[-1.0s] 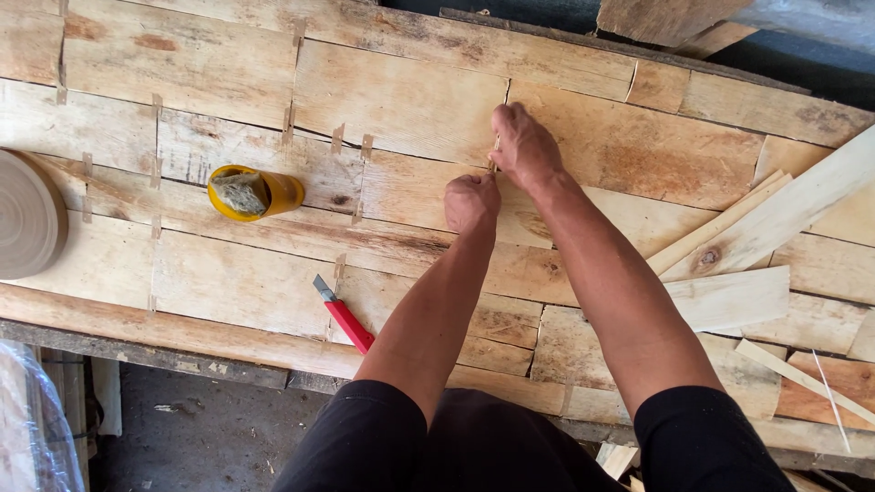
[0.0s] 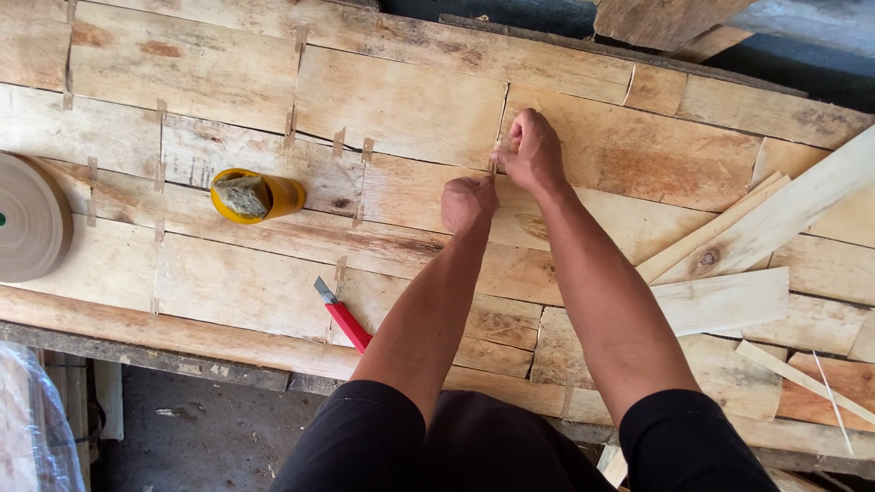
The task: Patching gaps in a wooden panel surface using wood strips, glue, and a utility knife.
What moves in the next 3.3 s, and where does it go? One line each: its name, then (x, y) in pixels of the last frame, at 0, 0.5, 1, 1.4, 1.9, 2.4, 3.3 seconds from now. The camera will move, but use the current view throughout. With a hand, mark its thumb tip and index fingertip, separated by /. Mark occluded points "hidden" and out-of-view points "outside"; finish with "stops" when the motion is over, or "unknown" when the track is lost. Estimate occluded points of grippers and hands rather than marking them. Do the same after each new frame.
brown paper tape strip: (492, 169) (488, 180) (510, 208) (484, 259) (484, 329) (513, 381) (514, 335)
left hand: (489, 179)/(490, 192) (492, 181)/(491, 198) (514, 204)/(512, 214) (478, 240)/(486, 251) (482, 314)/(484, 336) (510, 389)/(508, 380) (508, 327)/(499, 290)
right hand: (490, 156)/(516, 134) (486, 180)/(511, 136) (487, 181)/(510, 136) (490, 182)/(509, 137) (491, 317)/(485, 297) (514, 375)/(528, 366) (518, 335)/(530, 340)

